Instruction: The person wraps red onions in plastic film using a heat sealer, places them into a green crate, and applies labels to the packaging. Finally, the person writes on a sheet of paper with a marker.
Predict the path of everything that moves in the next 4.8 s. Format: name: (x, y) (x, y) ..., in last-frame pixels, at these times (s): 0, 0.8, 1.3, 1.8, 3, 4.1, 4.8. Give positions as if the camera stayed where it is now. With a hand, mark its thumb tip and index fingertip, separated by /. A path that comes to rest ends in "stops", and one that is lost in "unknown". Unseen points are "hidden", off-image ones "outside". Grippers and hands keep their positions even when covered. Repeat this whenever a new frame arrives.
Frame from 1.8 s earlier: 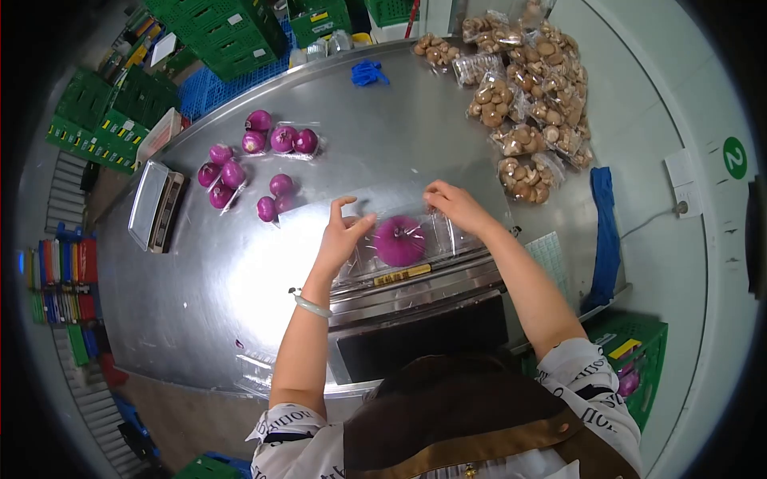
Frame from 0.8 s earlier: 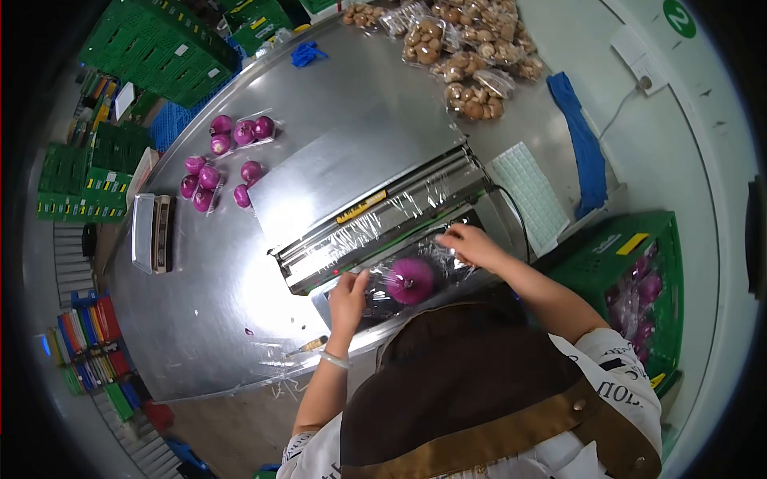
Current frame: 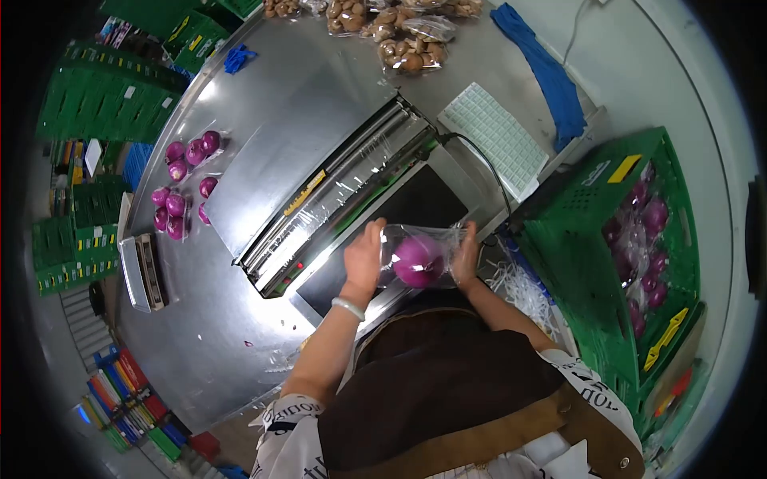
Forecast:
clear tray with one large red onion: (418, 259) (493, 398) (668, 268) (652, 248) hidden hidden hidden
clear tray with three red onions: (209, 200) (209, 200) (209, 200) (209, 200) (209, 200) (242, 182) (283, 152)
clear plastic wrapping film: (418, 251) hidden hidden hidden (327, 211) (327, 211) (333, 204)
left hand: (375, 240)/(378, 225) (512, 322)/(520, 300) unknown
right hand: (455, 234)/(458, 223) (529, 399)/(522, 353) (690, 275)/(683, 264) (671, 253)/(669, 254) (364, 264)/(342, 261) (255, 151)/(252, 141) (391, 138)/(403, 125)

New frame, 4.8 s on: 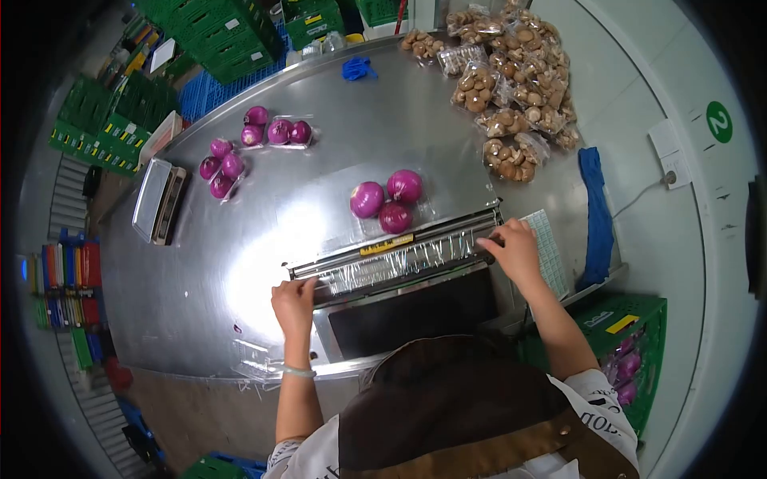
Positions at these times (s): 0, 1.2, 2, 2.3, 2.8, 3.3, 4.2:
clear tray with three red onions: (388, 200) (391, 219) (417, 313) (419, 314) (447, 333) (452, 422) (601, 440)
clear plastic wrapping film: (401, 262) (391, 227) (415, 305) (417, 308) (446, 328) hidden hidden
left hand: (315, 280)/(309, 282) (357, 200)/(359, 208) (376, 301)/(368, 311) (360, 321)/(350, 325) (412, 304)/(422, 292) (509, 429)/(521, 412) (600, 426)/(611, 418)
right hand: (482, 241)/(493, 235) (409, 181)/(410, 185) (453, 287)/(456, 290) (476, 299)/(479, 292) (490, 322)/(498, 317) (460, 413)/(450, 397) (620, 447)/(616, 437)

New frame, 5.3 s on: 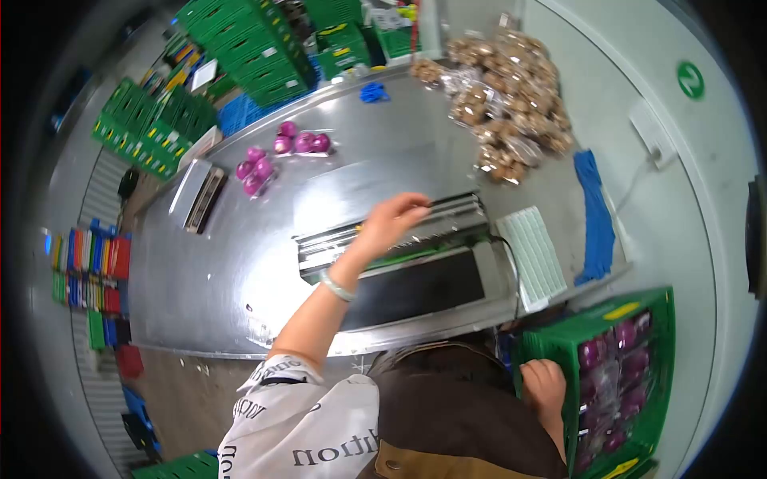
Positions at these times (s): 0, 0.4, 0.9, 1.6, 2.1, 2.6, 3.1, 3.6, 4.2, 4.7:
clear tray with two red onions: (259, 177) (259, 177) (259, 178) (248, 213) (372, 179) (377, 182) stops
clear plastic wrapping film: (401, 239) (401, 239) (401, 239) (401, 239) (401, 239) (396, 247) (380, 168) (363, 191) (369, 157) (389, 203)
left hand: (421, 214)/(425, 206) (248, 217)/(247, 218) (256, 197)/(258, 200) (246, 248)/(245, 230) (349, 207)/(347, 195) (331, 249)/(322, 251) (286, 164)/(289, 178) (284, 165)/(286, 177) (273, 144)/(283, 150) (356, 176)/(357, 180)
right hand: (529, 378)/(528, 369) (428, 323)/(419, 314) (384, 288)/(371, 280) (350, 256)/(344, 232) (412, 191)/(413, 173) (452, 221)/(464, 217) (464, 103)/(461, 111) (410, 176)/(418, 170) (439, 105)/(437, 107) (393, 167)/(399, 172)

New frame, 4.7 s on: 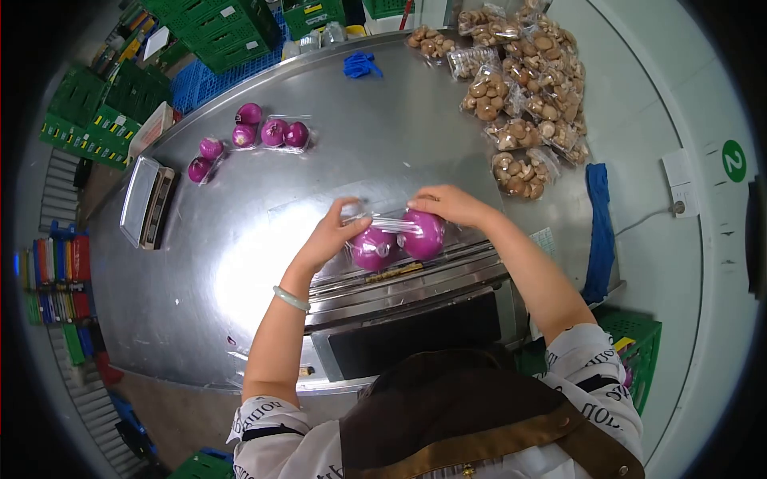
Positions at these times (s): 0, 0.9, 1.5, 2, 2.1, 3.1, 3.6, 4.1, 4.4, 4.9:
clear tray with two red onions: (397, 241) (428, 351) (430, 350) (447, 361) (450, 362) (550, 455) (611, 443) (604, 420) hidden hidden
clear plastic wrapping film: (397, 234) (418, 327) (413, 325) (433, 343) (434, 343) hidden hidden hidden hidden (398, 292)
left hand: (365, 218)/(361, 215) (391, 328)/(385, 339) (363, 345)/(354, 347) (406, 327)/(412, 315) (424, 331)/(436, 318) (515, 416)/(518, 402) (612, 432)/(618, 435) (610, 421)/(620, 419) (632, 428)/(644, 418) (250, 256)/(250, 243)
right hand: (414, 202)/(416, 202) (455, 313)/(453, 320) (481, 325)/(482, 317) (493, 340)/(494, 338) (480, 343)/(477, 338) (578, 455)/(573, 432) (619, 453)/(618, 445) (612, 428)/(608, 426) (627, 424)/(630, 423) (511, 406)/(504, 399)

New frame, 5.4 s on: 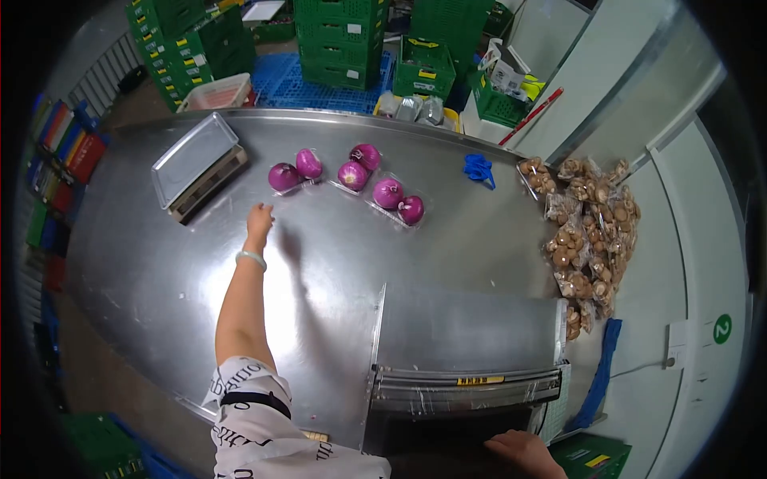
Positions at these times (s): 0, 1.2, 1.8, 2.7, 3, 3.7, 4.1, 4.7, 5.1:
clear tray with two red onions: (296, 171) (285, 316) (488, 345) (511, 354) (511, 354) (507, 366) (504, 440) (481, 444) (492, 458)
clear plastic wrapping film: (467, 395) (467, 395) (467, 395) (480, 395) (557, 380) (498, 366) (499, 431) (482, 438) (495, 456)
left hand: (271, 204)/(263, 202) (279, 352)/(266, 331) (441, 370)/(442, 343) (430, 395)/(420, 402) (478, 362)/(473, 379) (496, 343)/(473, 345) (473, 411)/(453, 432) (429, 437)/(422, 435) (429, 430)/(430, 428)
right hand: (499, 454)/(489, 444) (485, 464)/(476, 454) (513, 364)/(523, 323) (536, 390)/(538, 392) (623, 363)/(617, 369) (536, 343)/(523, 345) (544, 405)/(527, 413) (523, 429)/(521, 421) (540, 451)/(544, 449)

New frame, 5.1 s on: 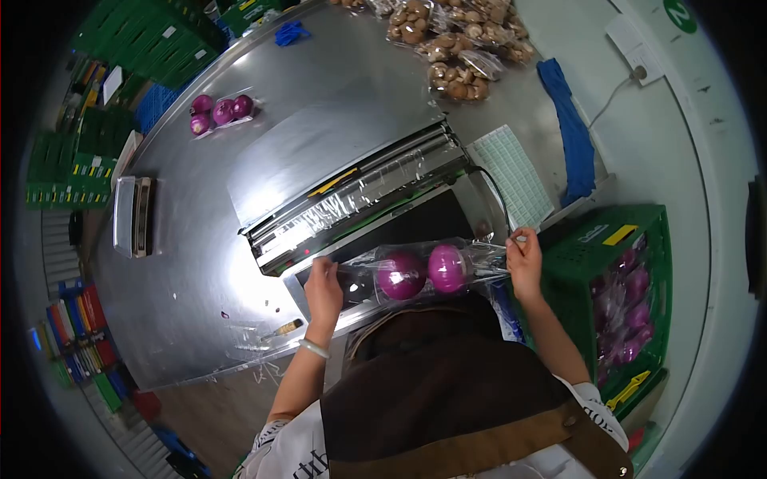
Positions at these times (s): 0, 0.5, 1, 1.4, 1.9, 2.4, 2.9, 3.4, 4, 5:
clear tray with two red onions: (423, 272) (433, 306) (473, 409) (549, 375) (650, 378) (641, 360) (642, 356) hidden hidden hidden
clear tray with two red onions: (232, 109) (232, 109) (232, 109) (232, 109) (232, 109) (232, 109) (232, 109) (232, 109) (232, 109) (224, 152)
clear plastic wrapping film: (423, 267) (430, 300) hidden hidden hidden hidden hidden (340, 216) stops
left hand: (332, 266)/(328, 263) (418, 268)/(419, 252) (493, 393)/(510, 362) (531, 368)/(537, 352) (630, 369)/(638, 371) (625, 356)/(636, 360) (637, 366)/(649, 366) (533, 223)/(535, 205) (195, 167)/(199, 165) (222, 182)/(216, 172)
right hand: (505, 242)/(509, 237) (452, 288)/(442, 281) (515, 348)/(503, 329) (587, 353)/(569, 332) (661, 387)/(661, 381) (655, 363)/(654, 360) (643, 356)/(654, 358) (559, 348)/(557, 339) (402, 293)/(382, 288) (367, 216)/(342, 208)

